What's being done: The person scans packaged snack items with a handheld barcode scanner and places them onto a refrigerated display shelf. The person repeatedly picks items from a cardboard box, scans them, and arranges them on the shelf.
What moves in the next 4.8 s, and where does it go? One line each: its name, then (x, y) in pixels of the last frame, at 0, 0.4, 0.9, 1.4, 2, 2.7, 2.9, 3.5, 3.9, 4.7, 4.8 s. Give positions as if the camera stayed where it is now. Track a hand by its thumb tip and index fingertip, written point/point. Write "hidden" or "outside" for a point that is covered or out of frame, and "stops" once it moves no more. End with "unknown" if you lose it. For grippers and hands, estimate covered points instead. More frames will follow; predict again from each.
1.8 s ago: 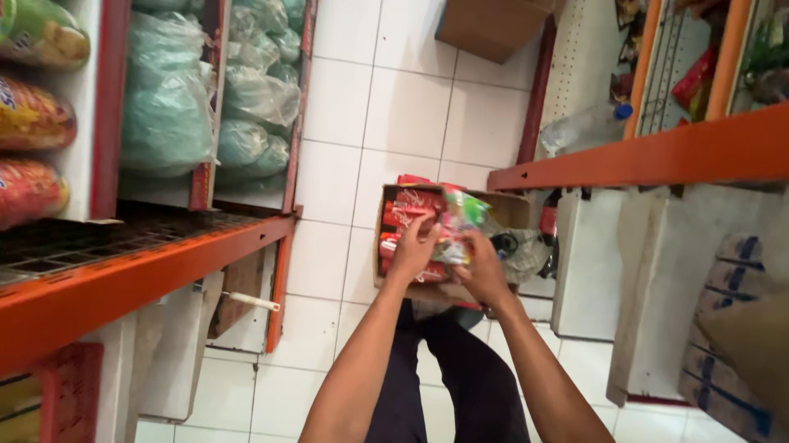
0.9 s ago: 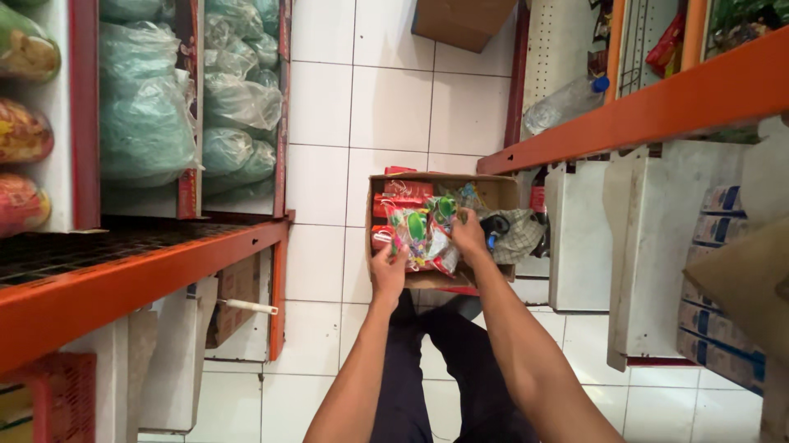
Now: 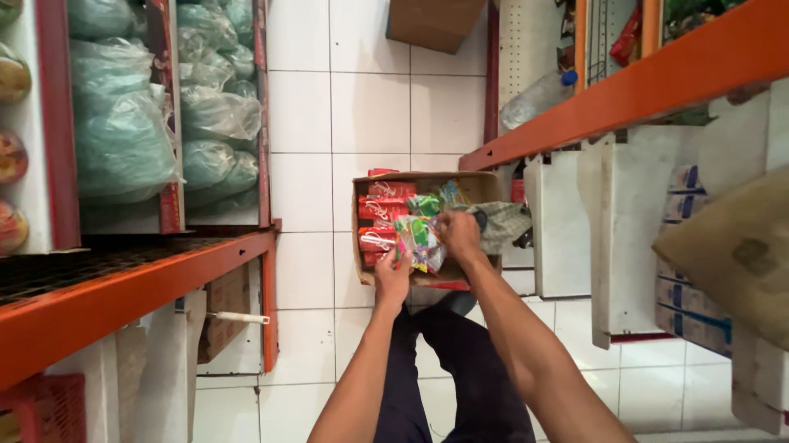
green checkered cloth: (503, 225) (452, 204) (436, 326) outside outside outside outside hidden hidden hidden hidden
yellow and green jelly packet: (418, 241) (409, 251) (382, 295) outside outside outside outside hidden hidden hidden hidden
left hand: (411, 254)/(411, 250) (402, 259)/(402, 248) (411, 329)/(415, 318) (394, 442)/(401, 410) outside outside outside unknown
right hand: (441, 225)/(443, 221) (453, 220)/(463, 214) (422, 373)/(408, 354) outside outside outside outside unknown

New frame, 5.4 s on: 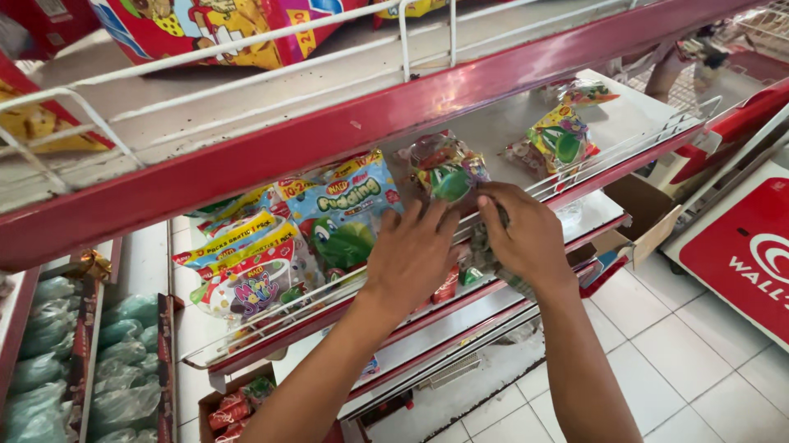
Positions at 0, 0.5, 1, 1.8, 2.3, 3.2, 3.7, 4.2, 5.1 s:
green checkered cloth: (496, 252) (460, 277) (198, 442) (241, 441) outside (301, 414) (198, 413) (210, 414) outside
white and orange jelly packet: hidden hidden hidden hidden (283, 427) (280, 431) (190, 413) (177, 414) (109, 417)
left hand: (460, 255)/(455, 214) (456, 308)/(449, 253) outside/(188, 418) outside outside (275, 436)/(274, 438) (181, 429)/(185, 425) (152, 418)/(163, 409) (84, 424)/(61, 419)
right hand: (483, 200)/(481, 190) (470, 246)/(467, 233) outside/(192, 415) outside/(254, 442) outside/(296, 439) (300, 414)/(313, 401) (211, 437)/(182, 420) (216, 429)/(197, 419) (130, 440)/(164, 378)

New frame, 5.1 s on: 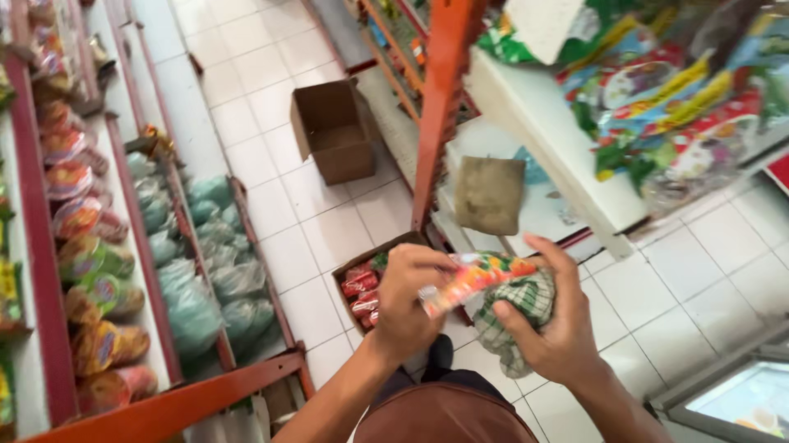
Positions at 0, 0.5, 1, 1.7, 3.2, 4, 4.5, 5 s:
green checkered cloth: (515, 314) (696, 304) (748, 219) (733, 188) (465, 295) (453, 289) (452, 281) (448, 265)
white and orange jelly packet: (478, 278) (641, 234) (714, 153) (721, 117) hidden hidden hidden hidden
white and orange jelly packet: hidden hidden hidden hidden (437, 290) (437, 290) (432, 279) (423, 271)
left hand: (460, 283)/(441, 277) (582, 264)/(623, 262) (697, 211)/(713, 194) (698, 197)/(724, 159) (428, 308)/(422, 304) (447, 300)/(445, 297) (442, 291)/(433, 276) (418, 270)/(409, 263)
right hand: (499, 302)/(530, 241) (649, 288)/(706, 254) (704, 218)/(754, 172) (708, 191)/(756, 136) (472, 299)/(474, 288) (460, 297)/(464, 287) (458, 284)/(463, 276) (453, 273)/(458, 263)

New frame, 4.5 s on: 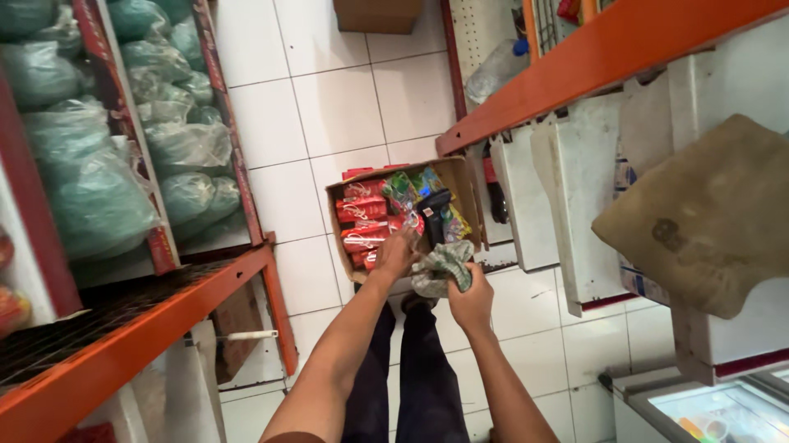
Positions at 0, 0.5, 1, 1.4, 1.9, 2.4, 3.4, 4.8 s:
green checkered cloth: (443, 267) (444, 249) (428, 251) (423, 234) (397, 249) (421, 247) (376, 262) (361, 217)
black handheld barcode scanner: (433, 212) (433, 212) (433, 212) (433, 212) (433, 212) (433, 212) (433, 212) (448, 227)
yellow and green jelly packet: (401, 191) (401, 191) (401, 191) (392, 201) (379, 217) (385, 239) (350, 253) (409, 250)
white and orange jelly packet: (412, 225) (402, 216) (407, 224) (397, 235) (381, 252) (391, 276) (362, 275) (390, 243)
left hand: (421, 254)/(414, 226) (396, 217)/(385, 202) (402, 211)/(403, 206) (394, 252)/(396, 235) (375, 253)/(377, 248) (366, 271)/(366, 266) (343, 272)/(341, 264) (364, 251)/(370, 240)
right hand: (450, 276)/(461, 265) (449, 263)/(461, 250) (444, 270)/(453, 250) (414, 275)/(389, 247) (434, 270)/(416, 244) (439, 252)/(432, 230) (416, 286)/(392, 269) (450, 242)/(451, 228)

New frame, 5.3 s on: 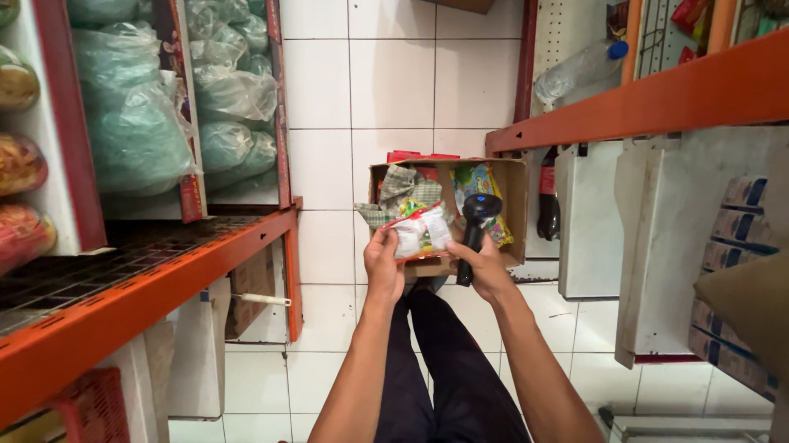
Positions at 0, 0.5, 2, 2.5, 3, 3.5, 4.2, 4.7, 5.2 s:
black handheld barcode scanner: (477, 229) (487, 224) (484, 284) (470, 291) (501, 275) (516, 246) (500, 262) (530, 257) (538, 264)
yellow and green jelly packet: (430, 243) (425, 245) (435, 241) (436, 242) (444, 249) (464, 239) (447, 243) (449, 233) (456, 231)
white and orange jelly packet: (418, 234) (434, 216) (403, 215) (406, 220) (406, 221) (401, 242) (407, 251) (398, 241) (402, 236)
left hand: (392, 229)/(398, 220) (387, 237)/(403, 235) (425, 237)/(425, 240) (426, 244)/(430, 250) (412, 245)/(419, 243) (400, 254)/(407, 248) (447, 264)/(398, 231) (436, 261)/(415, 229) (464, 268)/(428, 228)
right hand: (453, 245)/(464, 228) (456, 237)/(472, 218) (461, 296)/(468, 290) (446, 306)/(455, 302) (471, 276)/(487, 260) (479, 258)/(490, 241) (477, 268)/(469, 250) (491, 264)/(498, 258) (496, 263)/(513, 250)

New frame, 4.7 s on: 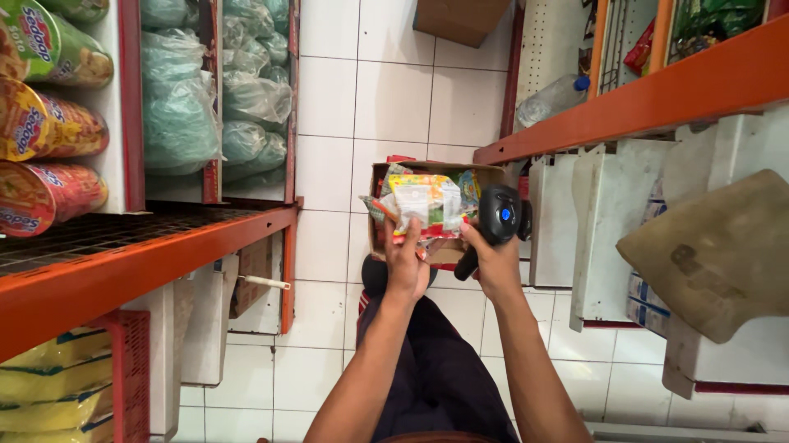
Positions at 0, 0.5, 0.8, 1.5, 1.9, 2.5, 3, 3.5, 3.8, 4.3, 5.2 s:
black handheld barcode scanner: (494, 223) (501, 227) (493, 224) (464, 278) (465, 279) (467, 277) (483, 250) (488, 233) (482, 232) (468, 255) (467, 237)
yellow and green jelly packet: (428, 204) (434, 200) (430, 197) (417, 191) (418, 193) (419, 193) (437, 221) (454, 216) (441, 216) (430, 221) (410, 227)
white and orange jelly packet: (385, 209) (388, 202) (386, 202) (378, 194) (379, 196) (380, 196) (415, 207) (409, 204) (404, 196) (406, 196) (381, 209)
left hand: (416, 225)/(399, 201) (439, 229)/(410, 197) (441, 228)/(413, 203) (431, 221)/(383, 191) (433, 224)/(388, 194) (431, 227)/(386, 195) (425, 237)/(409, 198) (432, 236)/(410, 193) (419, 234)/(399, 183) (414, 231)/(398, 179) (396, 233)/(376, 195)
right hand: (463, 231)/(469, 227) (467, 228)/(481, 218) (459, 233)/(472, 221) (445, 281)/(444, 270) (447, 280)/(444, 274) (449, 278)/(446, 274) (455, 257)/(460, 244) (457, 230)/(465, 228) (453, 237)/(464, 230) (460, 279)/(467, 265) (451, 245)/(458, 245)

